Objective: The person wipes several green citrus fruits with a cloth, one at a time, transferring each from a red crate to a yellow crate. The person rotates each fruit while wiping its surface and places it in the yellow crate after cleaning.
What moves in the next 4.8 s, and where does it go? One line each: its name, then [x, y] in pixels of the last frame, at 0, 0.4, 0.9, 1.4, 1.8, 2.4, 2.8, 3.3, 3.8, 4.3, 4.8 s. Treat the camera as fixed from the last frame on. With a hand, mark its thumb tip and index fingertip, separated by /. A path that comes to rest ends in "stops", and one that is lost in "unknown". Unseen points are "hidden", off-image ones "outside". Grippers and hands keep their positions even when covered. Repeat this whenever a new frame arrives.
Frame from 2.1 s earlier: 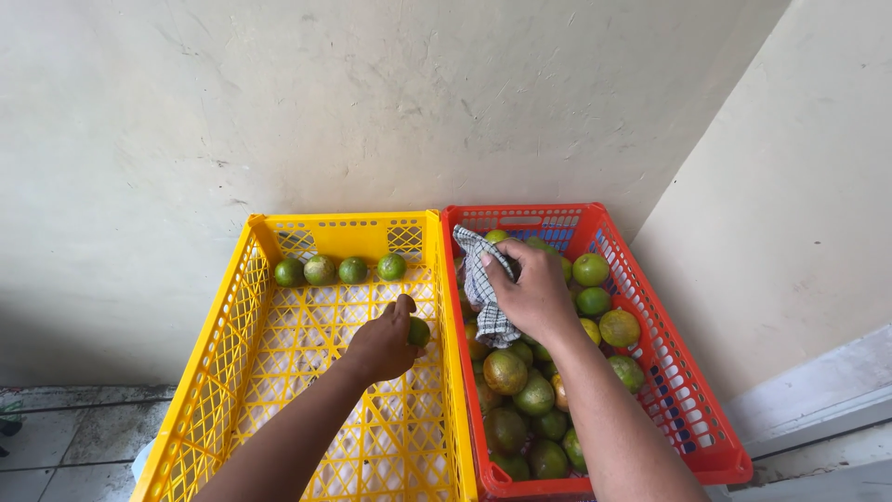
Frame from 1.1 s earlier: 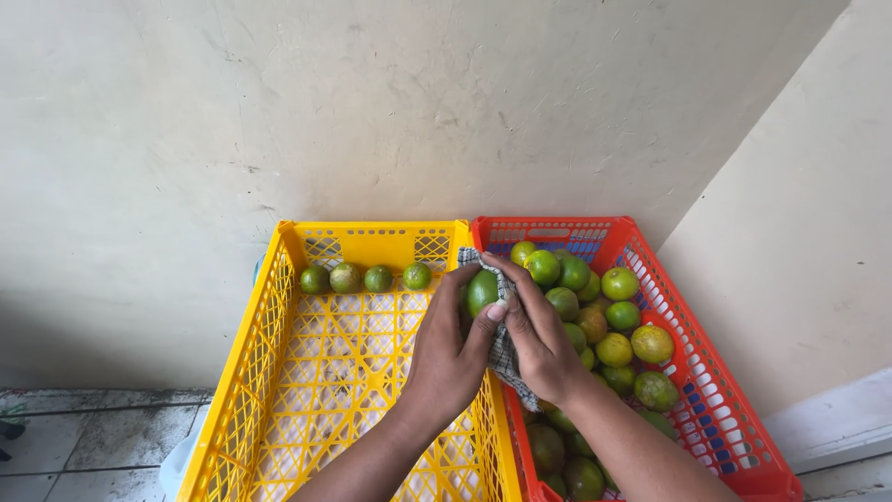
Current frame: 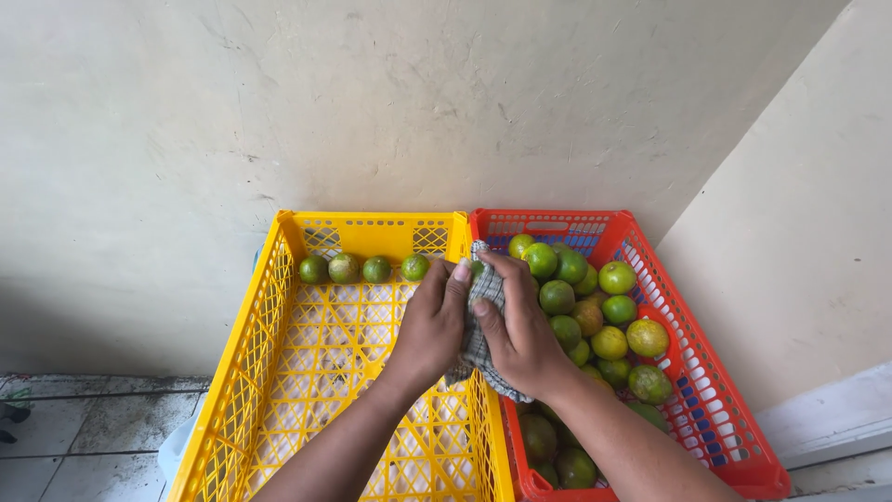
checkered cloth: [484, 318] [499, 327] [489, 301] [487, 312] [501, 326] [498, 329] [503, 325] [496, 324] [499, 334] [520, 328] [500, 327]
green citrus fruit with yellow patch: [472, 276] [488, 276] [467, 270] [469, 274] [479, 284] [480, 279] [481, 282] [475, 272] [479, 278] [505, 287] [477, 281]
left hand: [460, 266]/[474, 277] [487, 279]/[484, 255] [457, 264]/[474, 256] [437, 265]/[459, 265] [445, 264]/[481, 280] [469, 271]/[481, 290] [479, 277]/[472, 240] [461, 271]/[469, 248] [456, 273]/[468, 247] [505, 303]/[503, 259] [450, 273]/[467, 259]
right hand: [489, 298]/[477, 251] [518, 281]/[494, 241] [479, 302]/[470, 253] [477, 300]/[470, 250] [487, 309]/[493, 248] [488, 304]/[492, 252] [500, 293]/[489, 245] [488, 303]/[483, 249] [490, 303]/[493, 244] [535, 266]/[505, 241] [482, 313]/[481, 254]

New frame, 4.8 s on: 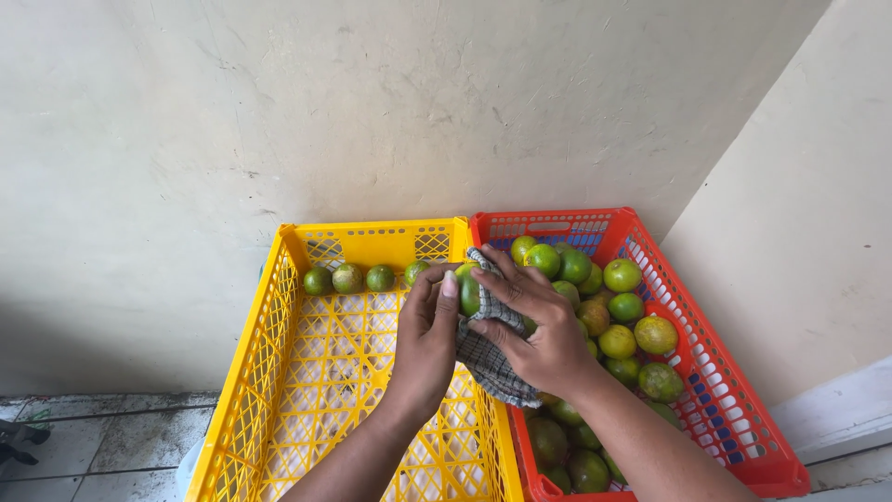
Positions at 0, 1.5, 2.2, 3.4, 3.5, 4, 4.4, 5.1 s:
green citrus fruit with yellow patch: [470, 289] [486, 289] [481, 289] [483, 310] [483, 307] [454, 298] [470, 292] [480, 290]
left hand: [442, 282]/[459, 266] [481, 305]/[484, 267] [479, 300]/[476, 285] [501, 320]/[480, 295] [503, 324]/[483, 288] [431, 272]/[448, 286] [472, 297]/[460, 278] [468, 284]/[485, 284]
right hand: [475, 321]/[469, 262] [517, 289]/[495, 249] [509, 288]/[519, 263] [508, 283]/[475, 270] [508, 282]/[477, 266] [468, 326]/[454, 278] [487, 307]/[481, 258] [502, 288]/[488, 254]

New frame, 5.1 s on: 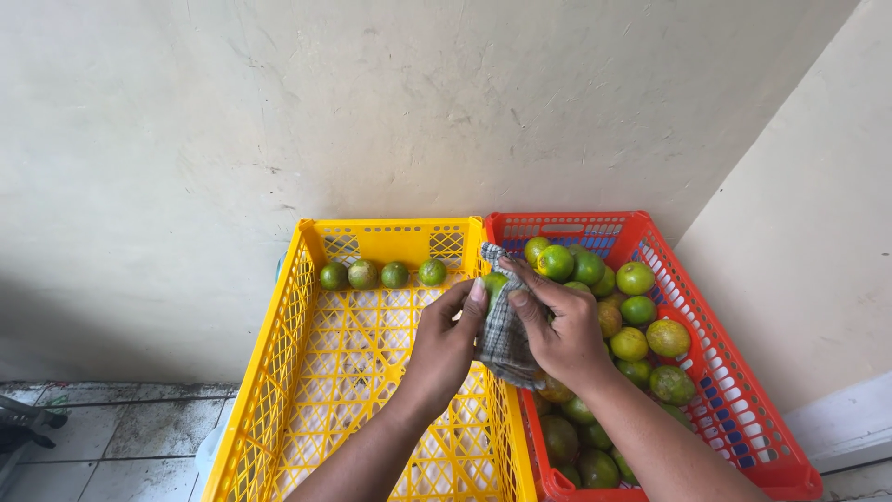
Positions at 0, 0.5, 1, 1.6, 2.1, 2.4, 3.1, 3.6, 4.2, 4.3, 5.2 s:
checkered cloth: [506, 325] [506, 325] [502, 327] [505, 324] [495, 324] stops
green citrus fruit with yellow patch: [493, 290] [490, 281] [482, 290] [492, 281] [472, 284] [470, 285] [463, 299] [471, 284] [471, 282] [467, 288] [465, 294]
left hand: [482, 284]/[499, 284] [486, 302]/[479, 269] [488, 293]/[483, 270] [488, 302]/[490, 255] [474, 293]/[469, 265] [457, 285]/[468, 258] [436, 275]/[470, 290] [464, 288]/[466, 266] [454, 287]/[460, 264] [440, 282]/[462, 271] [460, 278]/[488, 273]
right hand: [517, 288]/[504, 255] [518, 288]/[505, 248] [506, 297]/[490, 255] [515, 288]/[503, 245] [491, 304]/[480, 261] [490, 312]/[480, 265] [469, 329]/[474, 266] [483, 312]/[490, 257] [492, 305]/[485, 262] [481, 317]/[474, 273] [478, 323]/[475, 265]

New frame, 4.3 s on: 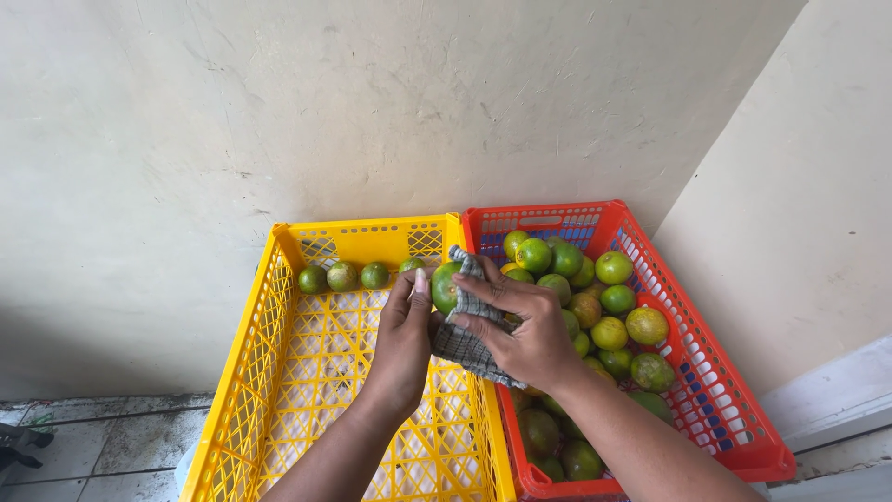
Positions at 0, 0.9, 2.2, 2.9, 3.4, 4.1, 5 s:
left hand: [420, 281]/[442, 269] [438, 276]/[468, 270] [462, 288]/[461, 259] [436, 278]/[455, 261] [454, 297]/[459, 262] [432, 276]/[454, 268] [445, 288]/[449, 269]
right hand: [460, 315]/[450, 271] [457, 320]/[451, 262] [487, 281]/[466, 248] [460, 323]/[459, 266] [475, 298]/[466, 243] [459, 323]/[448, 269] [468, 293]/[453, 252]

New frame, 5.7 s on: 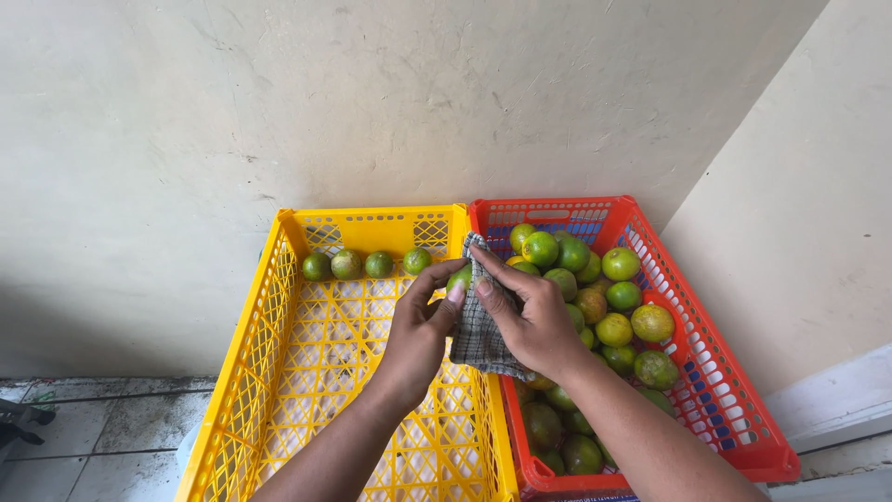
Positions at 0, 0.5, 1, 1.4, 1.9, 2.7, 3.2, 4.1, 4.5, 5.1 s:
checkered cloth: [479, 318] [487, 324] [513, 352] [550, 328] [591, 281] [487, 291] [538, 283] [498, 270] [486, 264] [440, 320]
green citrus fruit with yellow patch: [461, 282] [467, 289] [473, 286] [514, 279] [546, 272] [600, 262] stops
green citrus fruit: [316, 266] [316, 266] [316, 266] [316, 266] [316, 266] [316, 266] [316, 266] [316, 266] [316, 266] [347, 279]
pale green citrus fruit: [347, 264] [347, 264] [347, 264] [347, 264] [347, 264] [347, 264] [347, 264] [347, 264] [323, 246] [349, 304]
green citrus fruit: [379, 265] [379, 265] [379, 265] [379, 265] [379, 265] [379, 265] [379, 265] [379, 265] [379, 265] [378, 284]
green citrus fruit: [417, 261] [417, 261] [417, 261] [417, 261] [417, 261] [417, 261] [417, 261] [417, 261] [399, 251] [396, 306]
left hand: [459, 284]/[466, 267] [474, 298]/[469, 272] [475, 302]/[462, 283] [490, 304]/[470, 284] [477, 294]/[467, 285] [441, 276]/[452, 284] [445, 278]/[452, 286] [385, 278]/[360, 259] [380, 300]/[354, 254] [378, 286]/[352, 265]
right hand: [482, 285]/[470, 242] [487, 275]/[466, 249] [498, 257]/[480, 246] [500, 279]/[515, 248] [598, 242]/[623, 199] [506, 285]/[513, 303] [588, 253]/[585, 232] [420, 277]/[414, 244] [419, 276]/[415, 250] [402, 285]/[395, 271]

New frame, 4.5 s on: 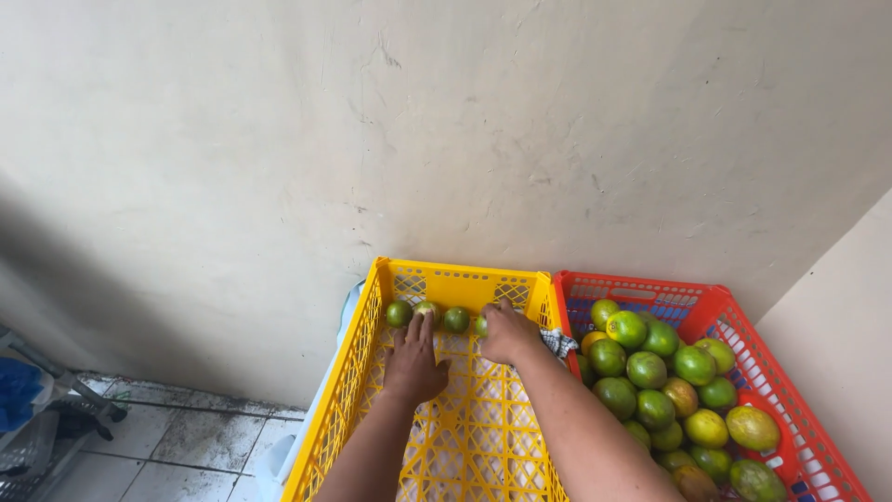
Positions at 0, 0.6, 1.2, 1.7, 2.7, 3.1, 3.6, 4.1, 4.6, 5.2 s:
checkered cloth: [557, 343] [506, 395] [510, 386] [537, 329] [633, 337] [613, 344] [611, 359] [581, 356] [599, 355] [600, 376]
green citrus fruit: [399, 314] [424, 339] [446, 415] [473, 410] [446, 419] [439, 415] [557, 347] [556, 342] [592, 337] [583, 342]
pale green citrus fruit: [426, 314] [450, 377] [496, 460] stops
green citrus fruit: [456, 319] [468, 355] [519, 409] stops
green citrus fruit: [485, 323] [490, 384] [556, 430] [556, 430] [556, 430] [556, 430] [556, 430] hidden hidden hidden
left hand: [447, 363]/[427, 313] [446, 348]/[423, 323] [467, 434]/[449, 401] [485, 429]/[476, 401] [458, 388]/[463, 384] [454, 425]/[442, 398] [552, 333]/[553, 334] [552, 318]/[559, 324] [605, 352]/[590, 306] [584, 345]/[581, 319]
right hand: [488, 345]/[486, 318] [473, 352]/[466, 337] [490, 362]/[467, 340] [569, 299]/[557, 285] [642, 301]/[649, 290] [623, 314]/[630, 296] [629, 323]/[610, 308] [598, 359]/[572, 323] [609, 348]/[598, 308] [615, 344]/[585, 310]

